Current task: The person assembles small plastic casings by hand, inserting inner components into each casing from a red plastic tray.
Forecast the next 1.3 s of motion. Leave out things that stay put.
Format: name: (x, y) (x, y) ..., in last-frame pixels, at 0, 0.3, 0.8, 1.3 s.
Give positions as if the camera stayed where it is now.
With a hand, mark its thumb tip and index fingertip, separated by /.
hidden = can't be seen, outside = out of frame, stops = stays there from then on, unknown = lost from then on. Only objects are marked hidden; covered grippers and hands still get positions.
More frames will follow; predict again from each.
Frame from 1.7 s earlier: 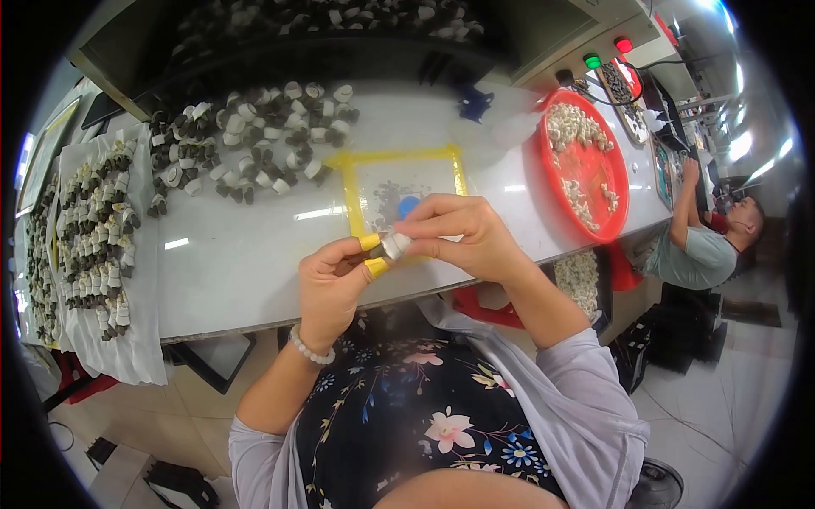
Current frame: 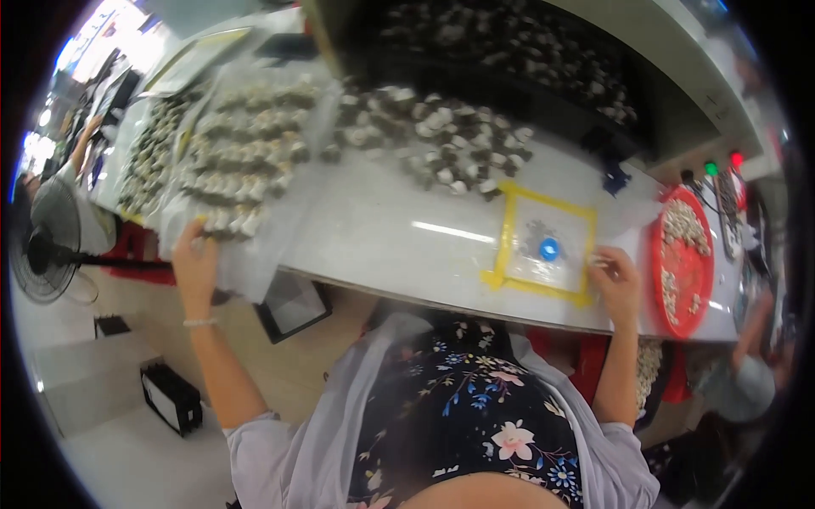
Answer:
small white inner component: (593, 258) (594, 263) (563, 256) (547, 249)
left hand: (208, 238)/(199, 219) (376, 227)/(373, 194) (446, 215)/(453, 198) (476, 253)/(477, 228)
right hand: (598, 274)/(603, 259) (597, 273)/(600, 255) (571, 266)/(572, 247) (550, 260)/(550, 247)

